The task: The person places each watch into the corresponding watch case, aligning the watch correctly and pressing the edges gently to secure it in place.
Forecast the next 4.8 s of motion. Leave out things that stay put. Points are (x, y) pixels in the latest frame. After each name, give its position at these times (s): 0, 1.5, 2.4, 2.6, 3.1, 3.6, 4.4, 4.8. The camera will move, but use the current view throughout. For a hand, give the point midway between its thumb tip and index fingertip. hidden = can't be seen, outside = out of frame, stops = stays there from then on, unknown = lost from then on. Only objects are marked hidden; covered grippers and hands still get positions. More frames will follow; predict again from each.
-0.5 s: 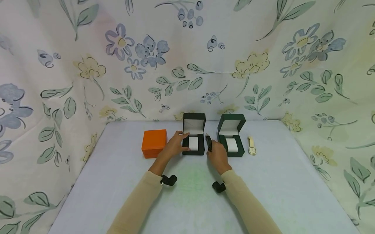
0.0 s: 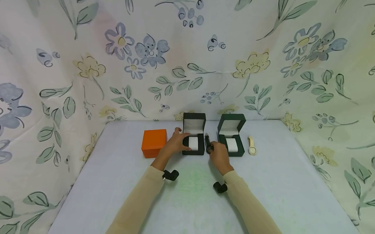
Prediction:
black wristwatch: (209, 147) (209, 144) (208, 141) (208, 141) (206, 141) (203, 142) (201, 139) (199, 137)
white watch cushion: (193, 144) (193, 142) (194, 141) (194, 141) (195, 140) (196, 140) (194, 137) (192, 135)
right hand: (210, 147) (209, 145) (210, 139) (209, 139) (208, 139) (205, 140) (204, 138) (202, 137)

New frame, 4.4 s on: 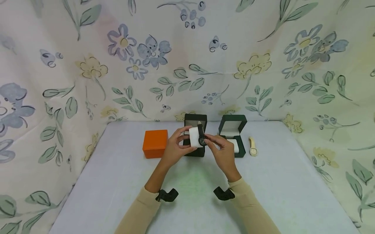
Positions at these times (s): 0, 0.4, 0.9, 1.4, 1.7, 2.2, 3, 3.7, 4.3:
right hand: (205, 138) (203, 138) (205, 137) (204, 137) (203, 138) (202, 139) (200, 143) (199, 145) (204, 140)

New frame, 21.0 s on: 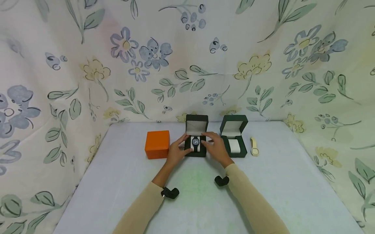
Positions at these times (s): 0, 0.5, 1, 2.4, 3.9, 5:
right hand: (201, 138) (206, 114) (201, 113) (199, 119) (200, 124) (200, 128)

